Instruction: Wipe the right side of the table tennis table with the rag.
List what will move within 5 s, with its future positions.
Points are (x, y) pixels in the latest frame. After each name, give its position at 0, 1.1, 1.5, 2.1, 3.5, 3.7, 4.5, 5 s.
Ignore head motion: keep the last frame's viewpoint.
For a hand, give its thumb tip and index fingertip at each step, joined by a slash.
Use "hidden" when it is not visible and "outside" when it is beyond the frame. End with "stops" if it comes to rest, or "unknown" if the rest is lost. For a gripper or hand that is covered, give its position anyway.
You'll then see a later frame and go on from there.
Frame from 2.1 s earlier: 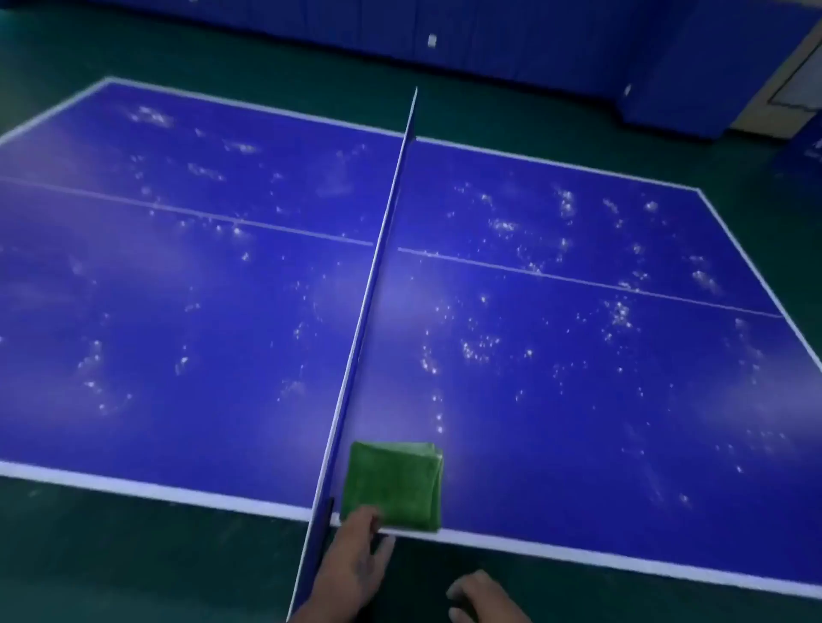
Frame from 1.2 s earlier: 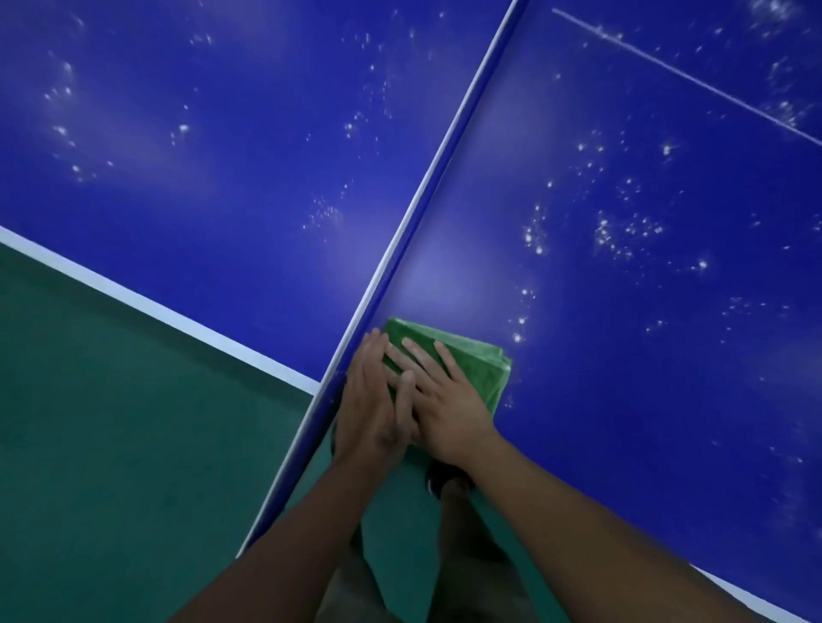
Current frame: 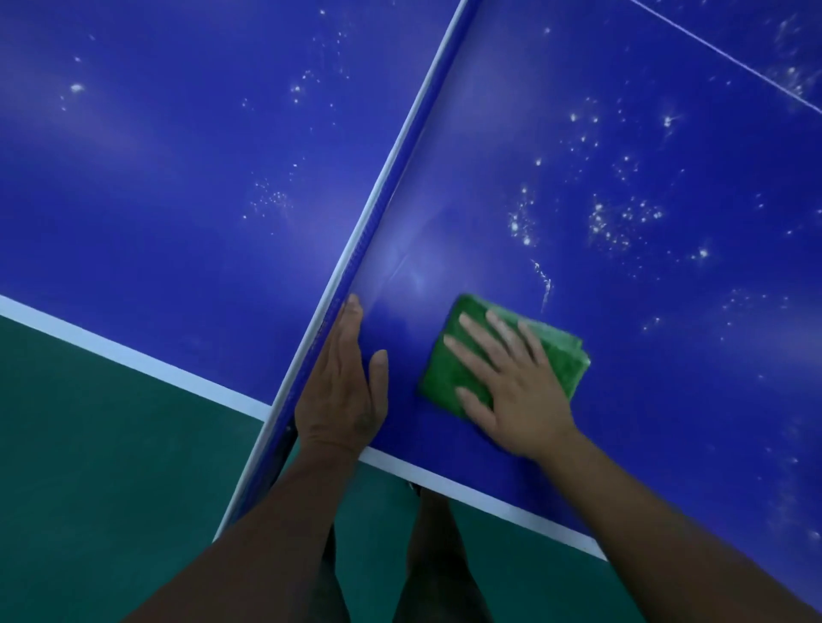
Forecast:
folded green rag: (505, 364) (481, 268) (512, 289) (523, 227) (533, 148) (540, 167) (514, 13) (682, 98)
left hand: (374, 346)/(347, 305) (382, 349)/(343, 302) (425, 288)/(392, 241) (459, 232)/(419, 186) (447, 235)/(427, 188) (449, 238)/(430, 188) (490, 167)/(463, 115) (493, 165)/(462, 114)
right hand: (458, 383)/(450, 334) (439, 268)/(450, 220) (464, 300)/(465, 251) (483, 219)/(496, 174) (502, 122)/(543, 85) (501, 166)/(531, 115) outside (658, 56)/(705, 40)

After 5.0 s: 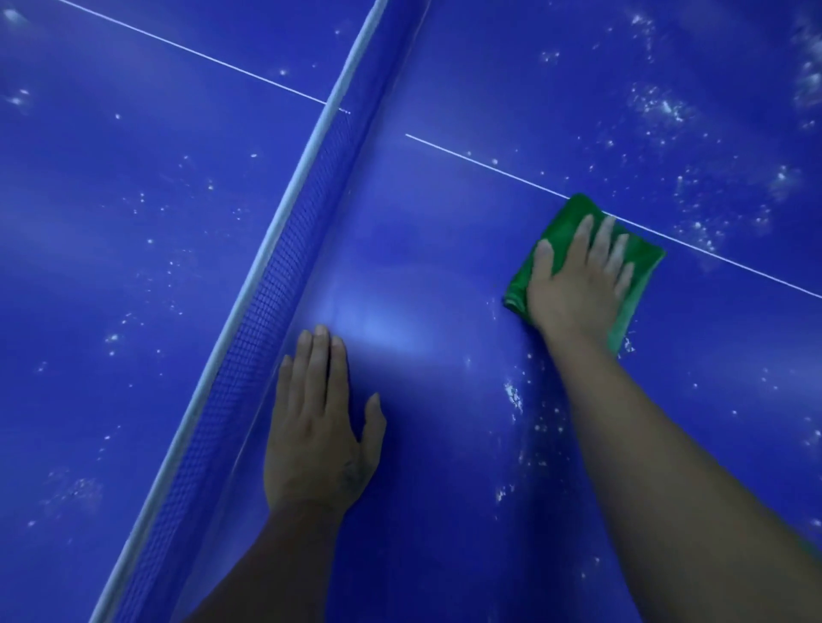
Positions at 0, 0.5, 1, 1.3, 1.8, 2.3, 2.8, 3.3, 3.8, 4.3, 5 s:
folded green rag: (584, 274) (505, 239) (482, 275) (563, 330) (490, 345) (577, 371) (638, 418) (521, 571) (497, 540) (620, 490) outside
left hand: (367, 393)/(324, 339) (365, 394)/(325, 340) (349, 395)/(322, 341) (346, 395)/(322, 341) (347, 396)/(325, 341) (349, 396)/(324, 341) (351, 398)/(331, 342) (344, 480)/(334, 427) (337, 555)/(322, 497) (336, 554)/(320, 499) (338, 569)/(318, 504)
right hand: (546, 244)/(594, 220) (460, 226)/(496, 182) (440, 249)/(488, 210) (514, 323)/(539, 270) (440, 332)/(477, 281) (537, 335)/(589, 308) (593, 395)/(635, 354) (460, 573)/(476, 498) (440, 527)/(480, 460) (574, 470)/(612, 420) outside/(525, 590)

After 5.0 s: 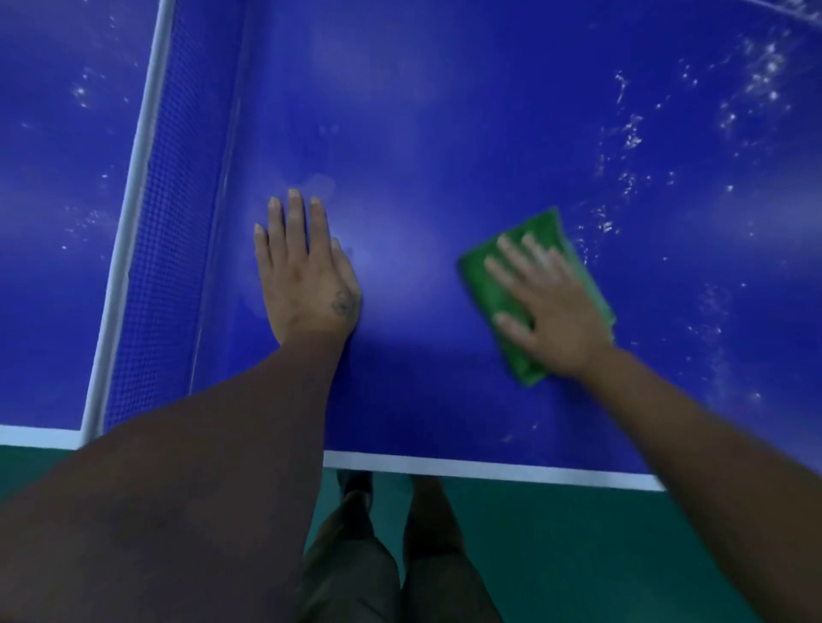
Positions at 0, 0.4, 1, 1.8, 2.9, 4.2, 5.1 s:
folded green rag: (537, 295) (476, 382) (588, 349) (617, 279) (676, 64) (633, 108) (725, 149)
left hand: (329, 238)/(302, 197) (340, 240)/(303, 198) (356, 243)/(311, 195) (484, 195)/(440, 155) (480, 192)/(435, 152) (479, 193)/(436, 153) (500, 195)/(462, 160)
right hand: (494, 311)/(488, 256) (432, 374)/(437, 326) (545, 333)/(569, 286) (570, 280)/(580, 230) (644, 35)/(672, 5) (591, 103)/(605, 56) (695, 124)/(731, 96)

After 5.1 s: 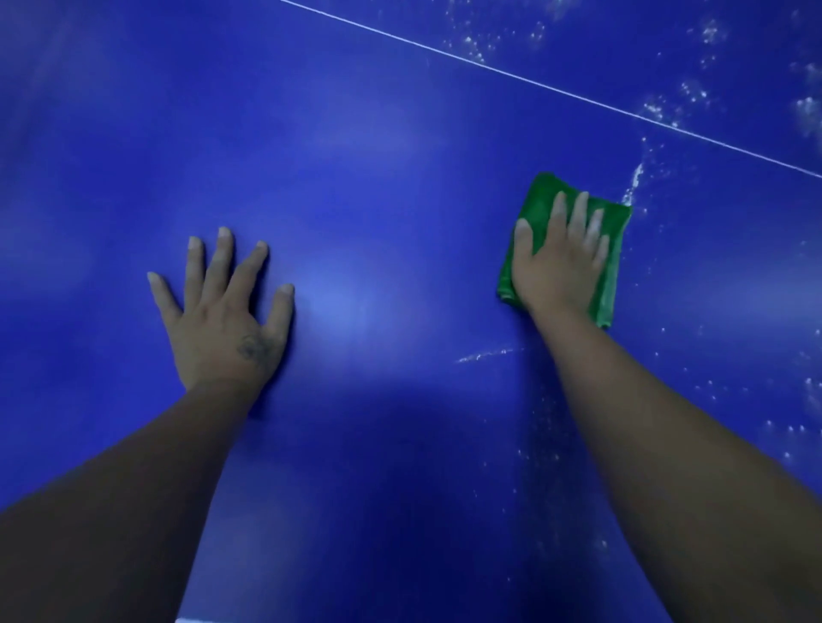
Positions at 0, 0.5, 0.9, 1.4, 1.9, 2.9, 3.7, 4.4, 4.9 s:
folded green rag: (565, 252) (496, 376) (477, 357) (494, 380) (532, 504) (596, 451) (639, 558) (675, 554) (629, 376)
left hand: (282, 286)/(252, 244) (290, 344)/(245, 297) (291, 353)/(246, 306) (293, 356)/(247, 306) (337, 498)/(290, 441) (338, 500)/(291, 441) (409, 448)/(372, 401) (462, 413)/(402, 379) (460, 412)/(403, 378)
right hand: (527, 223)/(570, 198) (442, 370)/(465, 314) (424, 335)/(462, 289) (440, 360)/(480, 314) (478, 500)/(490, 441) (539, 442)/(572, 382) (586, 578)/(594, 498) (619, 577)/(627, 501) (581, 384)/(601, 323)

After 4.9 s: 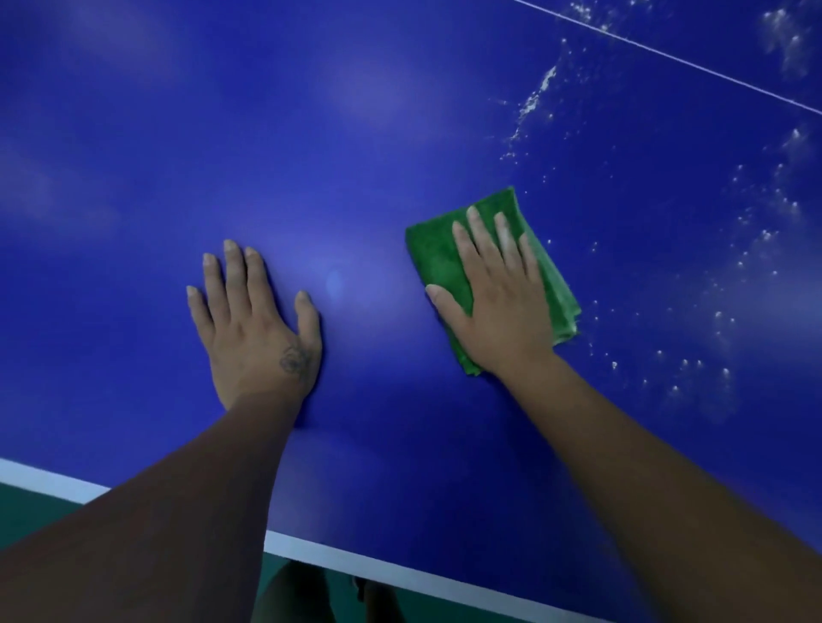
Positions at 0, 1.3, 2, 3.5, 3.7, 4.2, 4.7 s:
folded green rag: (492, 280) (481, 133) (526, 68) (604, 133) (502, 135) (589, 158) (583, 212)
left hand: (292, 292)/(235, 251) (346, 157)/(315, 120) (362, 146)/(325, 107) (363, 144)/(326, 106) (361, 146)/(324, 108) stops
right hand: (437, 283)/(470, 223) (435, 102)/(489, 71) (483, 38)/(532, 9) (572, 96)/(637, 92) (460, 110)/(520, 82) (554, 125)/(618, 112) (540, 197)/(588, 163)

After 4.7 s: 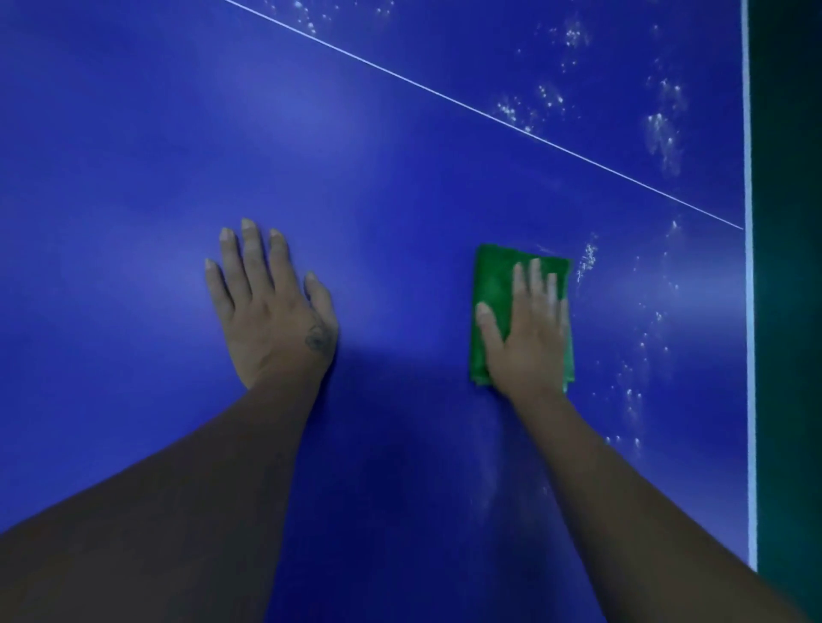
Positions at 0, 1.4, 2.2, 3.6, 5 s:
folded green rag: (523, 319) (559, 405) (564, 423) (645, 570) (715, 466)
left hand: (303, 273)/(258, 231) (366, 459)/(334, 413) (365, 459)/(334, 416) (464, 528)/(419, 483) (462, 523)/(421, 498)
right hand: (485, 305)/(524, 269) (516, 411)/(522, 360) (534, 422)/(525, 381) (615, 565)/(619, 515) (691, 469)/(693, 426)

